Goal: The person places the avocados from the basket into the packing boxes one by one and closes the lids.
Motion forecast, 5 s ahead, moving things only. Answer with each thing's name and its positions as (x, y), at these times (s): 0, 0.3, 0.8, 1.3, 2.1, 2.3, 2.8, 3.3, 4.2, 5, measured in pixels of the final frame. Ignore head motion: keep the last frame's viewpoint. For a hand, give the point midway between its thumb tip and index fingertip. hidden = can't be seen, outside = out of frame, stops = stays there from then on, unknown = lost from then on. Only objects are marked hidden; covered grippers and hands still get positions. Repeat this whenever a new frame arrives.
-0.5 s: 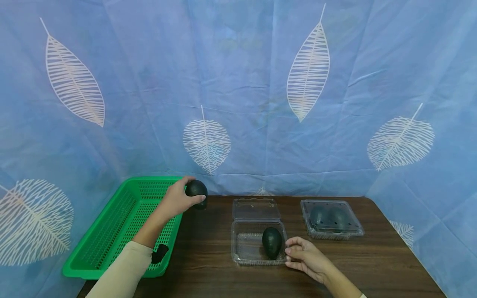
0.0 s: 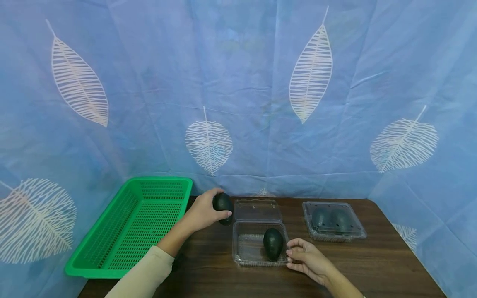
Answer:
dark green avocado: (223, 205) (236, 219) (249, 232) (254, 240) (255, 242) (255, 243) (252, 241) stops
left hand: (233, 201) (247, 213) (260, 230) (265, 240) (264, 243) (264, 243) (263, 235) (253, 208) (241, 201) (241, 201)

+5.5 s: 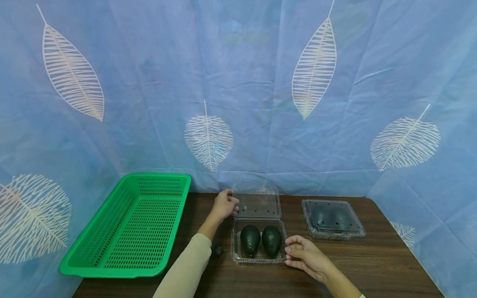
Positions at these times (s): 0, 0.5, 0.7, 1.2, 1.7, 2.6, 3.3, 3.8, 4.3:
dark green avocado: (250, 240) (250, 240) (250, 240) (250, 240) (250, 240) (250, 240) (251, 238) (251, 237) (253, 228)
left hand: (241, 196) (243, 197) (243, 197) (245, 205) (247, 219) (240, 242) (240, 244) (241, 245) (243, 234)
right hand: (291, 247) (291, 246) (291, 246) (290, 246) (291, 246) (293, 244) (291, 246) (291, 247) (291, 237)

